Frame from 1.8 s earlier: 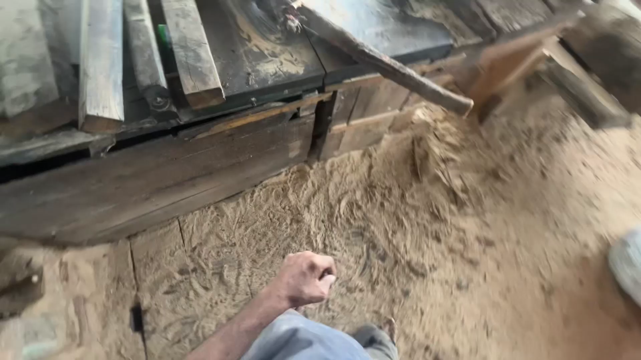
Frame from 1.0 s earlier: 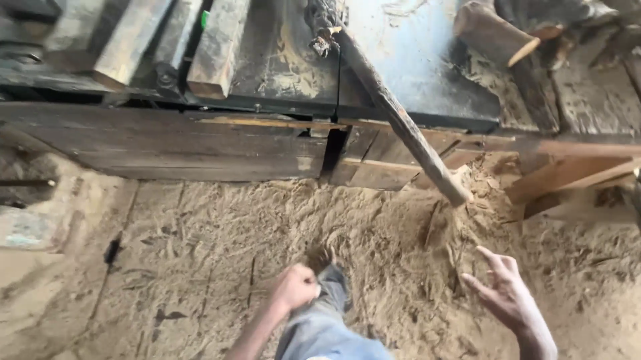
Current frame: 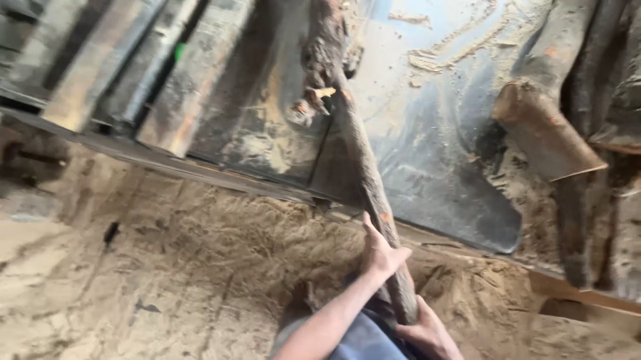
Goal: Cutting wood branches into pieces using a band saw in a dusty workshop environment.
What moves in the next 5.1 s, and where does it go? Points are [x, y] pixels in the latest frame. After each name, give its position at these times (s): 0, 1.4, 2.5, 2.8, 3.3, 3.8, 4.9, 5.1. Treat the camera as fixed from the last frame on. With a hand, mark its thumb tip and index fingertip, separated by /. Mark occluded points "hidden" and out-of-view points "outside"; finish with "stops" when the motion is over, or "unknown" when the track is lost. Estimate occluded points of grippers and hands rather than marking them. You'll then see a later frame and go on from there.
long bark-covered branch with orange marks: [365, 165] [412, 148] [393, 159] [392, 157] [434, 175] [445, 180] [399, 182] [394, 174]
left hand: [408, 247]/[362, 208] [415, 251]/[409, 254] [412, 259]/[394, 242] [412, 261]/[395, 245] [413, 266]/[401, 269] [408, 263]/[399, 261] stops

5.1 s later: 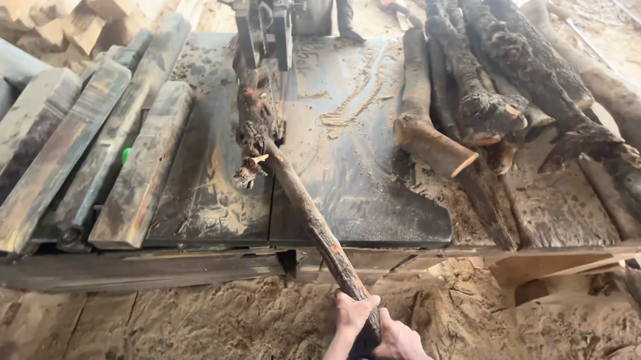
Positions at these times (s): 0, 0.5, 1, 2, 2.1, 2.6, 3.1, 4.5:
long bark-covered branch with orange marks: [304, 208] [305, 204] [320, 215] [324, 223] [327, 219] [322, 216] [325, 217] [323, 233]
left hand: [375, 296]/[367, 299] [375, 286]/[365, 290] [384, 302]/[377, 305] [381, 297]/[334, 280] [381, 289]/[332, 275] [373, 296]/[336, 285] [371, 296]/[338, 271] [371, 304]/[334, 292]
right hand: [379, 350]/[384, 312] [372, 335]/[383, 304] [450, 240]/[540, 207] outside/[392, 322] outside/[392, 330] [375, 352]/[378, 332] outside/[384, 331] outside/[385, 344]

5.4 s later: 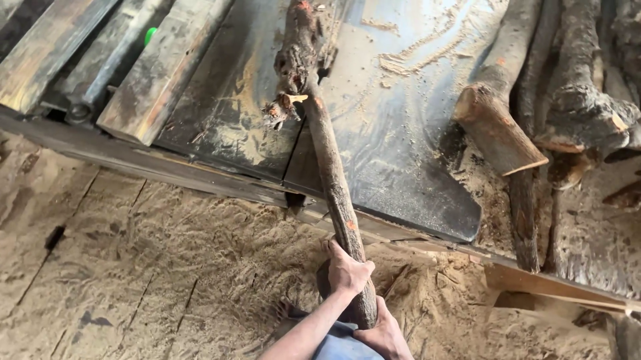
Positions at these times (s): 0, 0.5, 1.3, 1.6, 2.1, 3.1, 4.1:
long bark-covered branch with orange marks: [333, 170] [334, 170] [334, 166] [333, 163] [337, 160] [333, 158] [345, 162]
left hand: [368, 263]/[341, 240] [376, 259]/[338, 235] [378, 258]/[338, 232] [378, 256]/[340, 231] [380, 255]/[339, 227] [377, 251]/[336, 224] [383, 251]/[350, 229]
right hand: [356, 330]/[368, 296] [368, 323]/[375, 293] [366, 322]/[385, 287] [369, 321]/[384, 296] [366, 320]/[379, 296] [363, 313]/[376, 290] [371, 317]/[386, 295]

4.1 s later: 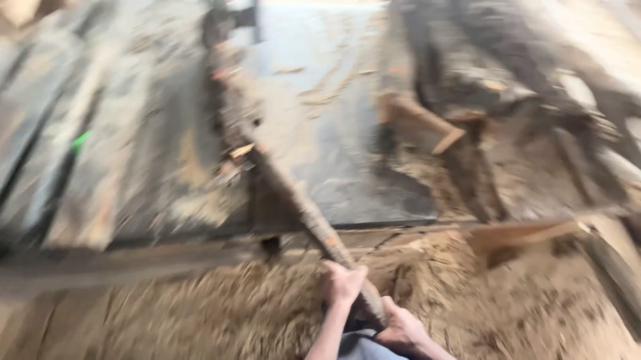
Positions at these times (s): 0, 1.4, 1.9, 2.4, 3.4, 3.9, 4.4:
long bark-covered branch with orange marks: [298, 202] [283, 185] [293, 182] [294, 195] [287, 194] [294, 202] [294, 206]
left hand: [363, 269]/[327, 260] [346, 260]/[306, 255] [358, 251]/[325, 246] [356, 266]/[316, 259] [358, 265]/[314, 256] [364, 270]/[319, 262] [363, 272]/[316, 255]

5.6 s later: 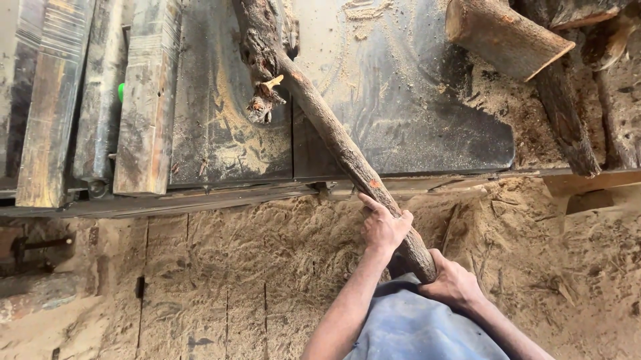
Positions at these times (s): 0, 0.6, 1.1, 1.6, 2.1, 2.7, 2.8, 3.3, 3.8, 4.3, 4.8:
long bark-covered branch with orange marks: [335, 135] [330, 134] [331, 129] [325, 128] [328, 124] [329, 124] [328, 121] [332, 120] [333, 124] [328, 115] [327, 116]
left hand: [406, 212]/[354, 192] [399, 212]/[349, 195] [397, 210]/[348, 192] [396, 204]/[347, 189] [399, 200]/[348, 184] [399, 196]/[350, 181] [401, 195]/[351, 178] [407, 197]/[355, 177] [407, 196]/[357, 179] [404, 191]/[354, 172] [404, 189]/[353, 172]
right hand: [414, 285]/[425, 258] [413, 283]/[418, 255] [409, 280]/[416, 254] [410, 275]/[417, 236] [406, 263]/[417, 215] [405, 262]/[419, 211] [405, 260]/[420, 209] [413, 258]/[426, 219] [418, 268]/[427, 213] [412, 261]/[426, 212] [411, 257]/[425, 212]

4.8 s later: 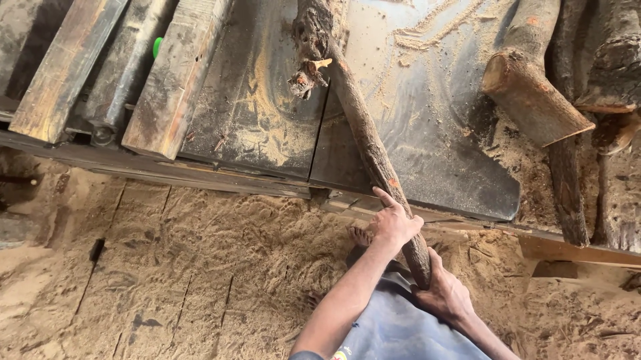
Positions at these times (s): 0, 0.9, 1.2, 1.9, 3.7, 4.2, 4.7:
long bark-covered branch with orange marks: [363, 128] [363, 123] [363, 122] [367, 121] hidden hidden [399, 142]
left hand: [417, 219]/[371, 189] [417, 211]/[372, 181] [418, 210]/[374, 180] [418, 201]/[374, 172] unknown
right hand: [412, 286]/[433, 245] [413, 277]/[432, 238] [416, 275]/[436, 235] [415, 265]/[438, 222] [412, 244]/[417, 226] [395, 246]/[383, 239] [362, 260]/[368, 246]

